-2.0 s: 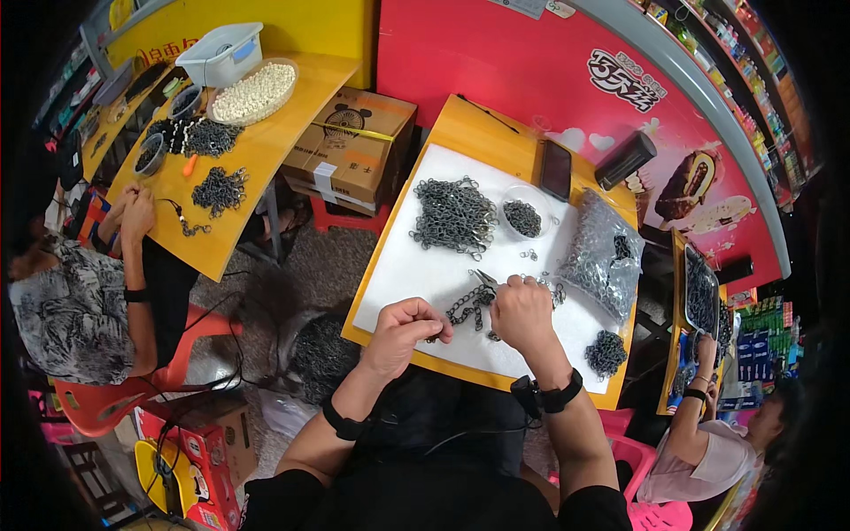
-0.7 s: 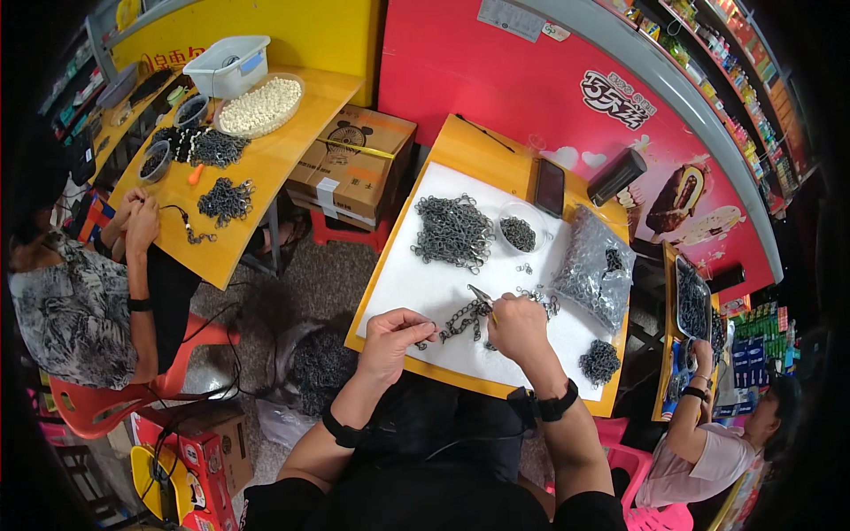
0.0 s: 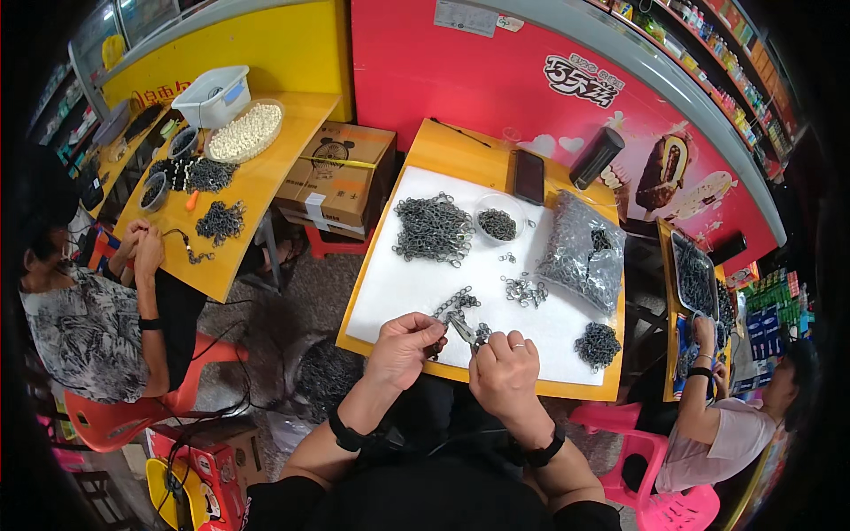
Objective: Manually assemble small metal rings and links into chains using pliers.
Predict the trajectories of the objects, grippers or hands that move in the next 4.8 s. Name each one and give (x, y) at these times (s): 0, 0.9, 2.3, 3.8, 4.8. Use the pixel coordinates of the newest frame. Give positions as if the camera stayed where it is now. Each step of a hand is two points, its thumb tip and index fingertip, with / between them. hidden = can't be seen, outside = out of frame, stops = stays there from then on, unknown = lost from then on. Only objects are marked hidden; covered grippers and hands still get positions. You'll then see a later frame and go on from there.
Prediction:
yellow-handled pliers: (470, 336) (478, 337) (452, 320) (455, 342) (479, 374)
short dark metal chain: (437, 348) (439, 351) (387, 351) (420, 336) (468, 349)
left hand: (436, 325)/(436, 323) (438, 323)/(439, 326) (397, 324)/(397, 325) (416, 323)/(415, 323) (467, 346)/(474, 342)
right hand: (479, 351)/(486, 362) (485, 351)/(494, 362) (447, 333)/(463, 335) (462, 357)/(471, 361) (464, 384)/(475, 398)

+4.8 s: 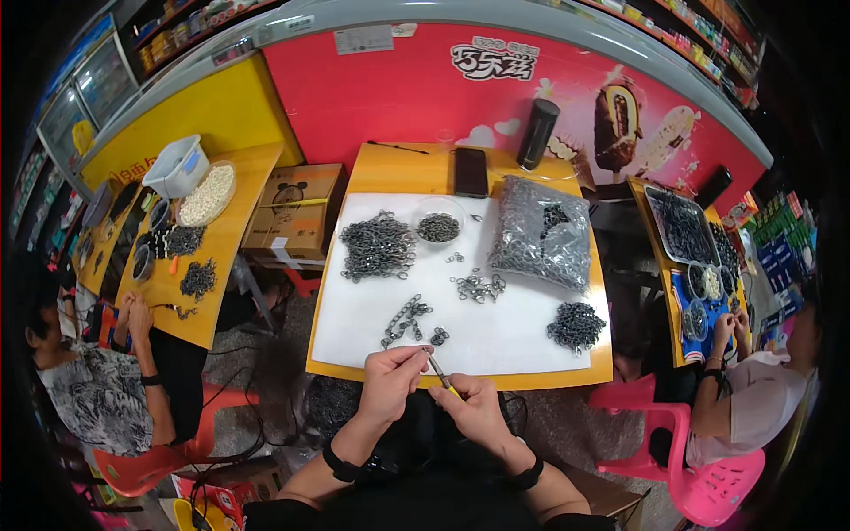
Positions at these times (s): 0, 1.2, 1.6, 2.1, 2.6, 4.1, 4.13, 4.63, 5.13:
yellow-handled pliers: (442, 377) (495, 327) stops
short dark metal chain: (425, 354) (439, 334) (435, 342) (432, 362) (437, 365) (435, 362) (435, 362) (442, 360) (451, 358)
small metal clasp: hidden hidden (503, 293) (460, 356) (458, 361) (451, 358) (450, 357) (446, 358) (453, 359)
left hand: (422, 351)/(431, 346) (433, 336)/(436, 333) (441, 342)/(442, 334) (448, 361)/(447, 357) (448, 367)/(445, 360) (442, 362)/(441, 352) (440, 361)/(440, 351) (435, 359)/(437, 348) (445, 355)/(461, 345)
right hand: (428, 389)/(446, 402) (496, 303)/(502, 300) (495, 301)/(500, 299) (464, 350)/(469, 343) (462, 359)/(465, 353) (457, 362)/(462, 354) (455, 361)/(461, 353) (455, 357)/(453, 350) (462, 359)/(454, 352)

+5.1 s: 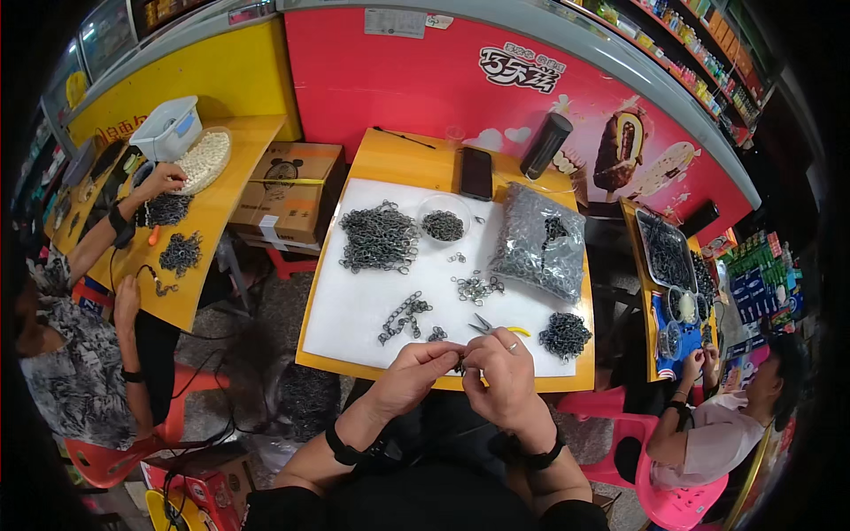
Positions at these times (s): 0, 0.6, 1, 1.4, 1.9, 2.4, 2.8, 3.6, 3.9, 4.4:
yellow-handled pliers: (490, 331) (493, 333) (491, 335) (478, 359) (460, 376) (458, 377) (464, 375) (459, 379) (468, 374) (473, 378)
short dark metal chain: (458, 361) (453, 365) (456, 358) (449, 355) (444, 364) (444, 365) (441, 367) (447, 366) stops
left hand: (451, 357)/(466, 348) (454, 367)/(458, 365) (452, 360)/(454, 355) (447, 357)/(447, 352) stops
right hand: (470, 363)/(468, 357) (494, 354)/(503, 342) (495, 354)/(506, 341) (482, 370)/(476, 374) (455, 394)/(462, 393) (457, 391)/(461, 393) (458, 391)/(466, 388) (452, 394)/(462, 396) (471, 389)/(456, 387) (461, 397)/(463, 393)

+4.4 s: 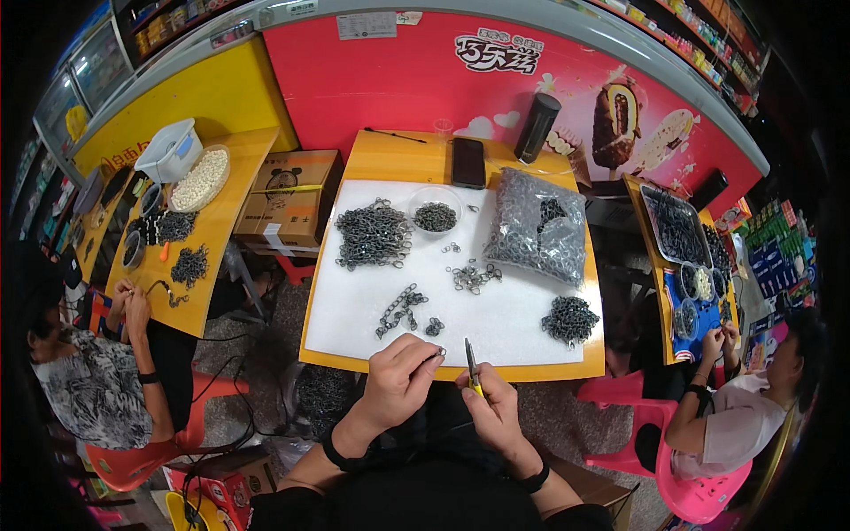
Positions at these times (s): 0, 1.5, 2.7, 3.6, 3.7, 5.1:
yellow-handled pliers: (473, 369) (464, 377) (505, 318) (495, 314) stops
short dark metal chain: (438, 353) (437, 351) (315, 212) hidden hidden hidden
left hand: (437, 355)/(436, 348) (432, 353)/(434, 345) (322, 212)/(321, 204) (442, 273)/(443, 268) (441, 273)/(442, 269) (460, 307)/(462, 301)
right hand: (458, 389)/(460, 385) (458, 394)/(468, 399) (495, 329)/(507, 328) (485, 326)/(500, 322) stops

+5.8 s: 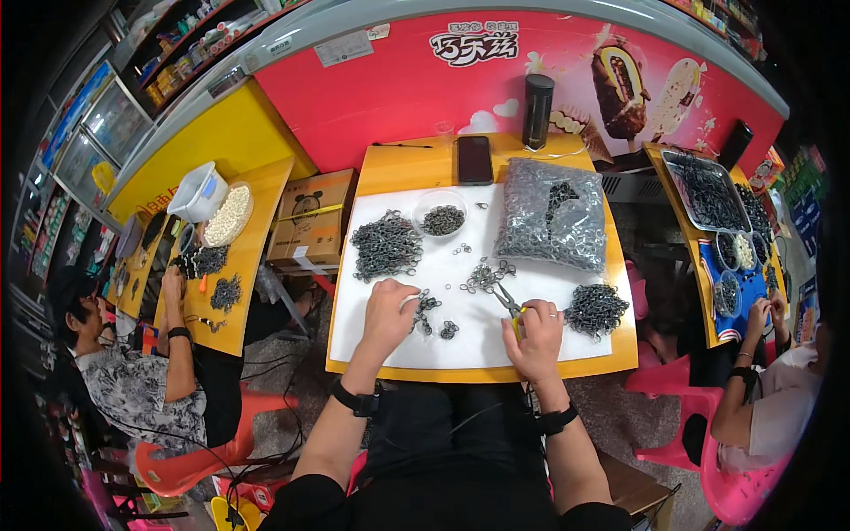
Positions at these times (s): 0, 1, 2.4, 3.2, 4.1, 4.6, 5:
yellow-handled pliers: (514, 309) (492, 312) (459, 342) (444, 367) (474, 363) (516, 314) (519, 306)
short dark metal chain: (413, 304) (414, 345) (402, 349) (402, 355) (434, 357) (444, 341) (449, 333)
left hand: (410, 299)/(411, 292) (408, 334)/(408, 331) (400, 340)/(400, 334) (411, 353)/(407, 346) (439, 342)/(446, 345) (450, 332)/(454, 330) (452, 333)/(455, 330)
right hand: (504, 322)/(518, 318) (489, 323)/(503, 324) (459, 353)/(476, 353) (453, 381)/(463, 382) (471, 375)/(484, 381) (508, 330)/(524, 321) (490, 297)/(500, 296)

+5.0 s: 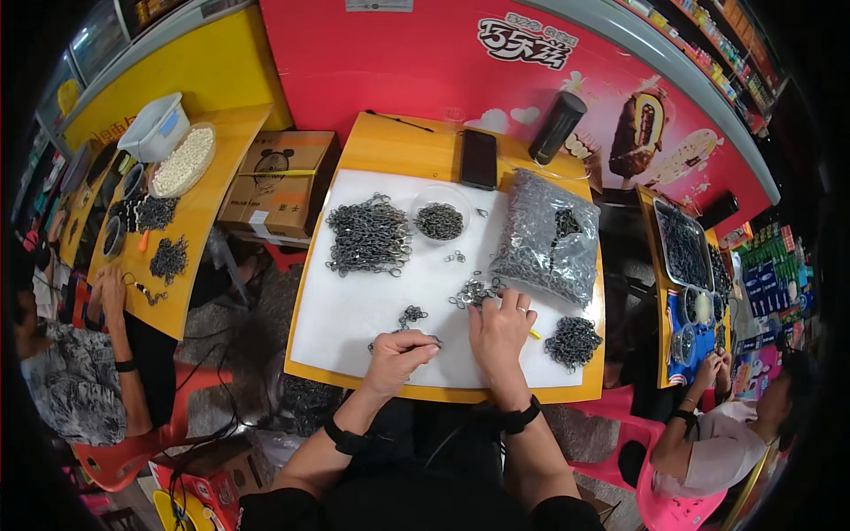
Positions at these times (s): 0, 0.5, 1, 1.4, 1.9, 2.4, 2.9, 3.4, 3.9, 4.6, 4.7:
yellow-handled pliers: (510, 325) (510, 325) (510, 325) (510, 325) (510, 325) (510, 325) (498, 327) (471, 369) (450, 387) stops
short dark metal chain: (432, 346) (436, 344) (438, 342) (437, 345) (431, 349) (444, 370) (424, 363) (434, 374) (435, 380) (436, 389) (434, 388)
small metal clasp: hidden (465, 321) (450, 344) (442, 345) (438, 349) (454, 359) (436, 358) (440, 371) (440, 377) (440, 386) (439, 385)
left hand: (433, 346)/(436, 344) (435, 344)/(439, 341) (432, 342)/(439, 338) (432, 344)/(437, 343) (427, 337)/(436, 334) (446, 357)/(453, 359) (431, 362)/(431, 358) (434, 375)/(432, 371) (434, 380)/(433, 376) (432, 386)/(431, 383) (432, 386)/(432, 383)
right hand: (472, 310)/(483, 311) (468, 323)/(475, 321) (457, 341)/(456, 337) (452, 335)/(455, 329) (448, 349)/(445, 343) (457, 356)/(462, 353) (493, 353)/(508, 337) (477, 372)/(477, 382) (453, 402)/(453, 407) stops

